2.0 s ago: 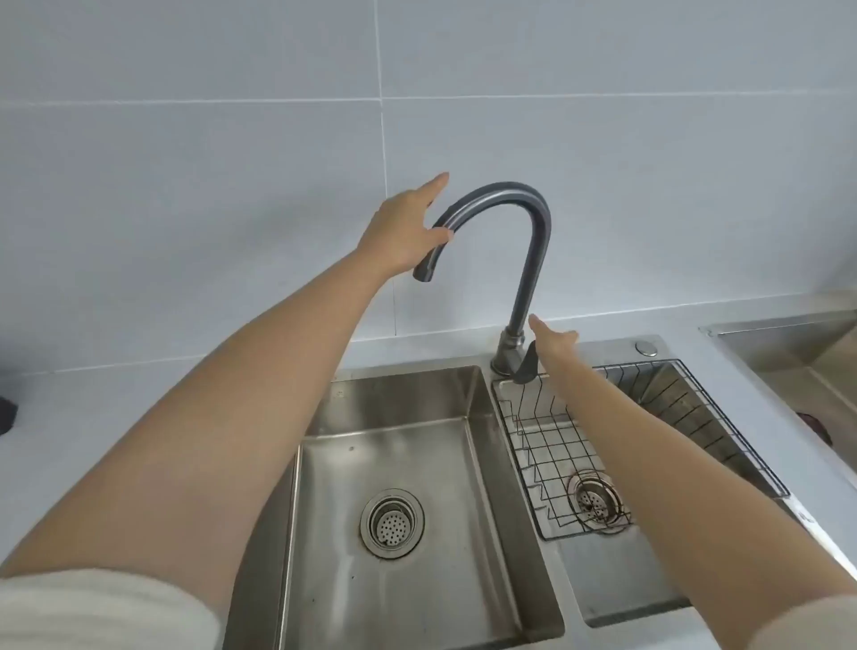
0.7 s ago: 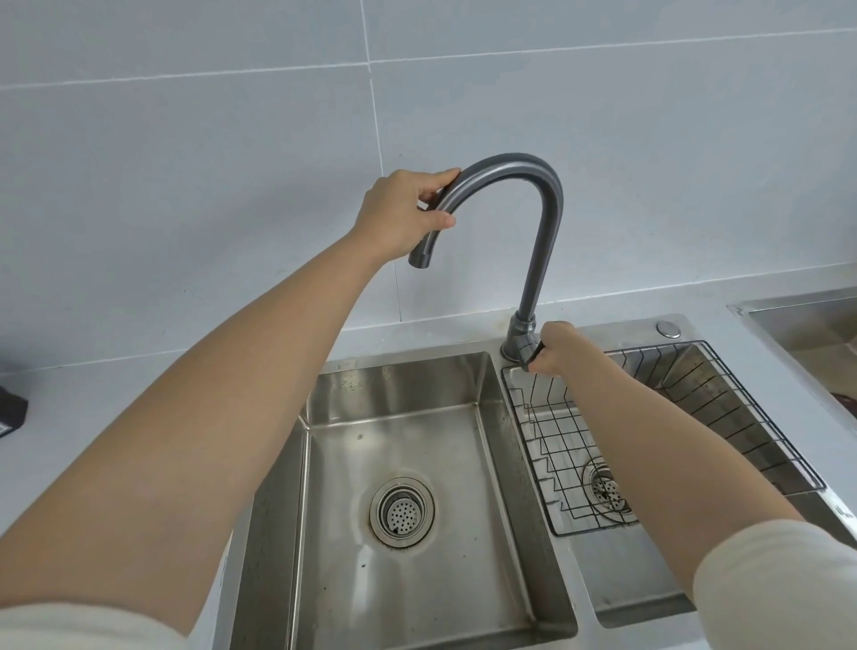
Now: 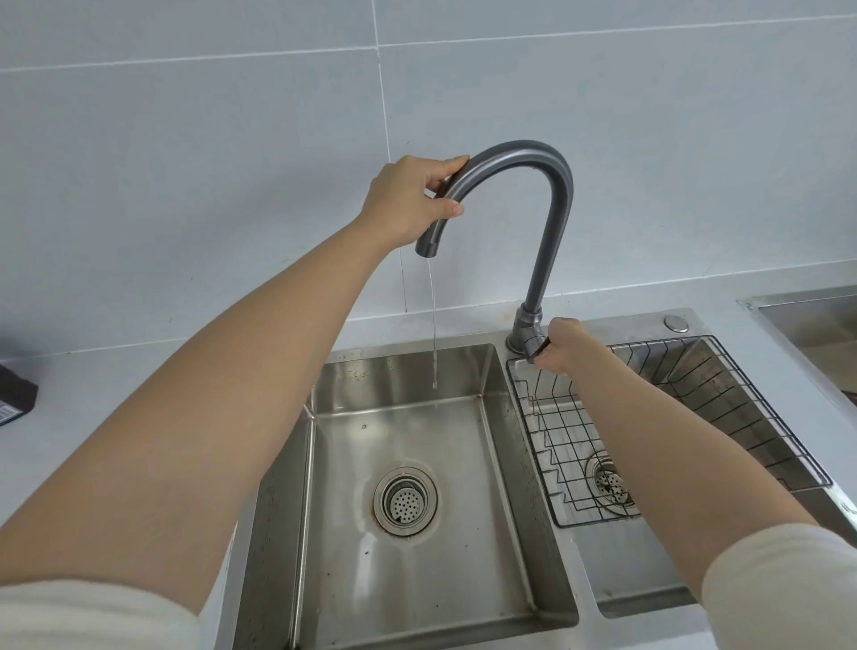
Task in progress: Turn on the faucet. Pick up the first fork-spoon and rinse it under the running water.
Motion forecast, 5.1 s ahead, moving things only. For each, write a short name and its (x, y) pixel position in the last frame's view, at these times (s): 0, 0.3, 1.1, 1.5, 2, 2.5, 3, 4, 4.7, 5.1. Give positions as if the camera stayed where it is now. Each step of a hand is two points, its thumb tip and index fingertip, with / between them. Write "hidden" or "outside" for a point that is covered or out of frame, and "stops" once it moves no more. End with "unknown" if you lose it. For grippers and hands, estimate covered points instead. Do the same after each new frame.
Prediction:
long twisted metal fork-spoon: hidden hidden (163, 549) (163, 549) (163, 549) (163, 549) (166, 541) (237, 486) (410, 450) (390, 431)
left hand: (461, 209)/(464, 157) (460, 208)/(463, 156) (346, 376)/(313, 327) (200, 501)/(155, 460) (127, 564)/(112, 561) (143, 554)/(134, 556) (146, 557)/(152, 554) (237, 490)/(232, 507) (407, 458)/(405, 468) (389, 435)/(387, 448)
right hand: (543, 327)/(537, 323) (543, 331)/(536, 332) (414, 355)/(446, 296) (269, 443)/(286, 367) (183, 504)/(192, 472) (180, 513)/(168, 514) (172, 512)/(156, 521) (252, 447)/(247, 449) (423, 400)/(431, 399) (441, 341)/(431, 344)

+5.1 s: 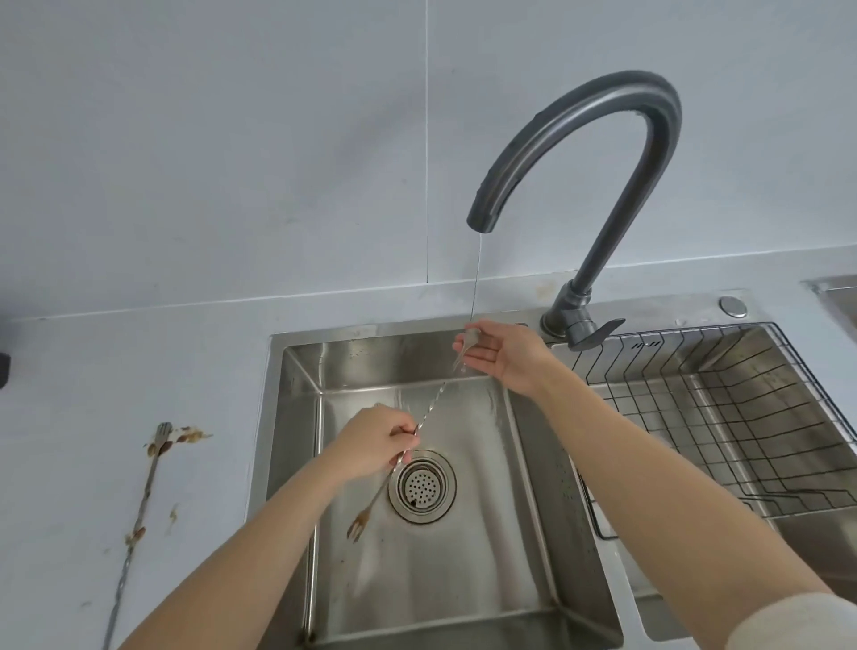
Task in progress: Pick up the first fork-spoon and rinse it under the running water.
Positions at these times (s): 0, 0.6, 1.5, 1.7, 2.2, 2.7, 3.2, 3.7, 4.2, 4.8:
long twisted metal fork-spoon: (416, 429) (371, 364) (372, 328) (374, 325) (362, 324) (377, 323) (398, 314) (406, 311) (417, 308) (360, 325)
left hand: (416, 435)/(415, 451) (359, 365)/(352, 383) (366, 314)/(358, 325) (359, 312)/(354, 325) (353, 310)/(349, 322) (363, 316)/(356, 331) (378, 312)/(373, 328) (393, 304)/(386, 317) (402, 299)/(397, 312) (330, 324)/(333, 337)
right hand: (476, 326)/(464, 329) (473, 320)/(474, 314) (474, 313)/(471, 313) (468, 321)/(474, 318) (473, 308)/(470, 309) (485, 312)/(471, 305) (490, 290)/(483, 296) (476, 289)/(460, 299) (495, 280)/(465, 294) (464, 300)/(456, 304)

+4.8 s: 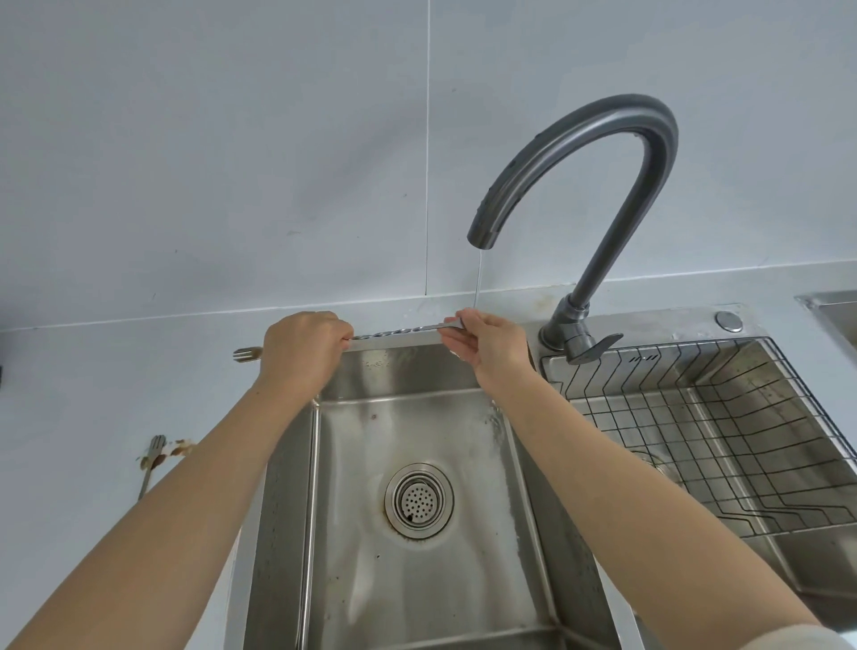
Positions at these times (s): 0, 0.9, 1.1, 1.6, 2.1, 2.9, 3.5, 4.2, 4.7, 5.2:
long twisted metal fork-spoon: (359, 338) (364, 346) (364, 345) (364, 344) (374, 340) (384, 332) (415, 320) (443, 309) (434, 306) (473, 315)
left hand: (328, 337)/(332, 350) (341, 345)/(332, 361) (350, 339)/(343, 351) (349, 340)/(343, 360) (360, 331)/(353, 341) (368, 324)/(362, 334) (394, 313)/(395, 327) (417, 301)/(416, 308) (389, 303)/(406, 303) (468, 323)/(457, 332)
right hand: (463, 313)/(455, 318) (459, 309)/(458, 301) (458, 308)/(460, 309) (469, 299)/(459, 309) (487, 300)/(469, 314) (462, 295)/(458, 304) (479, 293)/(461, 308) (472, 292)/(465, 306) (503, 308)/(508, 305) (497, 323)/(491, 328)

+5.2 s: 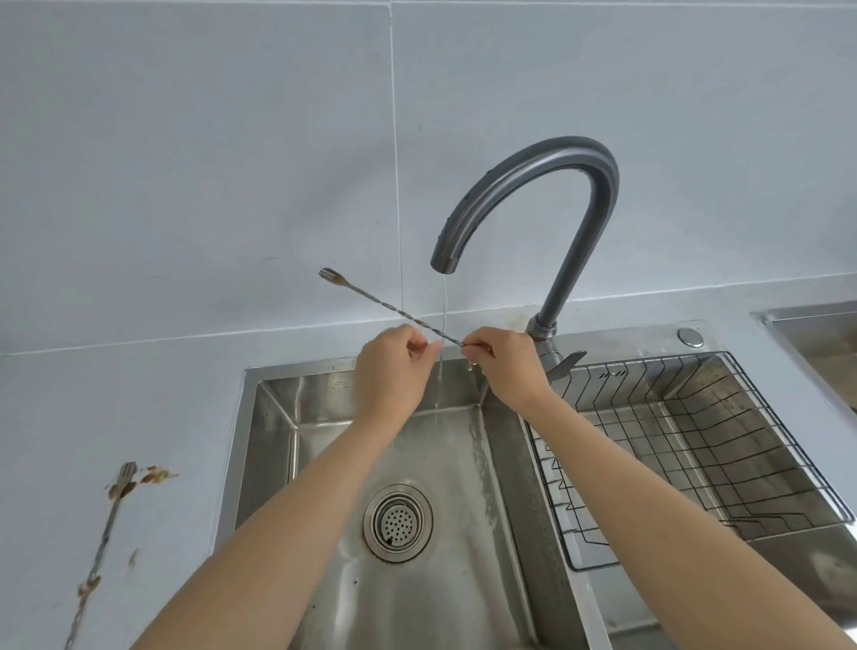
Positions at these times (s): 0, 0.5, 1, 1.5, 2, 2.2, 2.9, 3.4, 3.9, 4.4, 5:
long twisted metal fork-spoon: (443, 335) (461, 341) (457, 345) (459, 369) (462, 385) (459, 387) (460, 403) (459, 415) (456, 427) stops
left hand: (437, 343)/(427, 352) (464, 332)/(476, 337) (449, 325)/(461, 334) (452, 341)/(458, 343) (452, 340)/(461, 345) (451, 343)/(454, 339) (452, 329)/(458, 347) (452, 329)/(453, 339) (450, 333)/(444, 334) (446, 335)/(443, 325) (445, 330)/(450, 332)
right hand: (466, 343)/(462, 347) (485, 355)/(478, 353) (481, 370)/(476, 368) (469, 395)/(469, 399) (461, 409)/(462, 405) (457, 410)/(458, 412) (457, 434)/(461, 430) (458, 449)/(458, 444) (454, 457)/(455, 453) (456, 470)/(455, 464) (453, 465)/(455, 464)

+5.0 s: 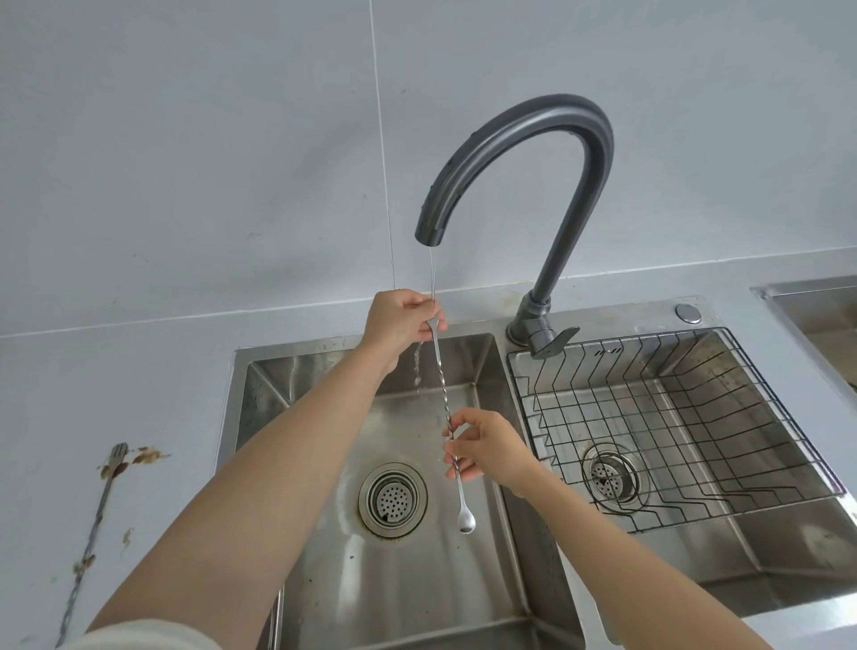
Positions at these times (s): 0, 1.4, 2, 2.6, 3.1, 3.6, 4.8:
long twisted metal fork-spoon: (446, 407) (444, 400) (453, 399) (455, 393) (450, 384) (448, 358) (450, 361)
left hand: (435, 307)/(440, 309) (430, 293)/(433, 293) (447, 301)/(446, 310) (445, 295)/(454, 310) (430, 284)/(444, 300) (425, 264)/(442, 292) (438, 281)/(449, 303)
right hand: (444, 443)/(445, 442) (444, 424)/(437, 429) (455, 432)/(447, 434) (455, 421)/(443, 422) (454, 406)/(442, 410) (455, 385)/(445, 391) (457, 382)/(441, 390)

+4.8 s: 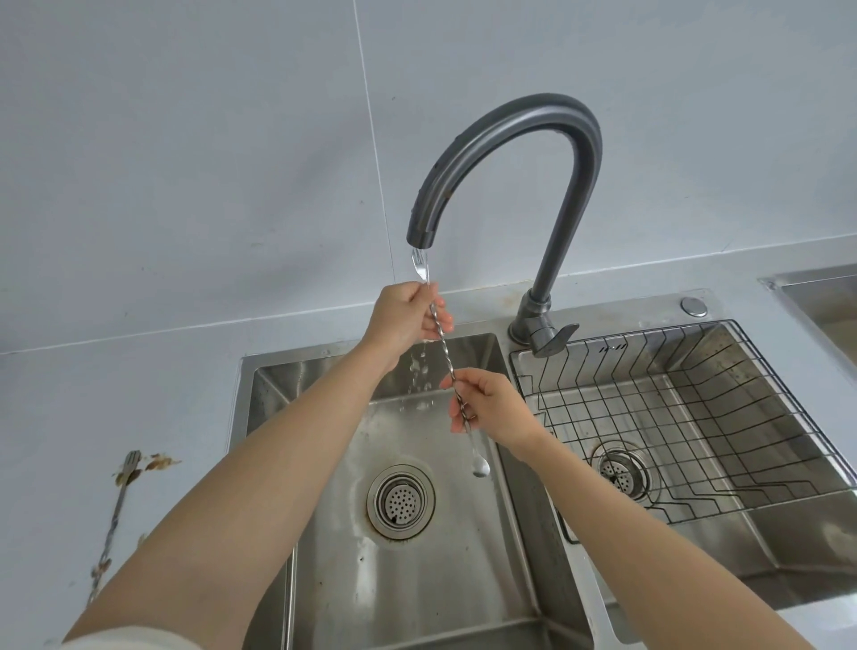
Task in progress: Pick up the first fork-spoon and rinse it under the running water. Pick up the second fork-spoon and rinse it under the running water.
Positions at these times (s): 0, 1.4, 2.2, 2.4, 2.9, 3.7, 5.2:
long twisted metal fork-spoon: (449, 362) (412, 290) (402, 299) (421, 367) (459, 491) (489, 520) hidden
left hand: (434, 283)/(446, 305) (425, 295)/(420, 286) (396, 282)/(397, 286) (417, 350)/(420, 351) (457, 488)/(465, 490) (485, 498)/(481, 501) (78, 597)/(70, 599)
right hand: (457, 383)/(441, 391) (423, 311)/(419, 318) (424, 343)/(420, 348) (436, 406)/(431, 406) (477, 534)/(474, 545) (505, 535)/(499, 536) (122, 528)/(100, 516)

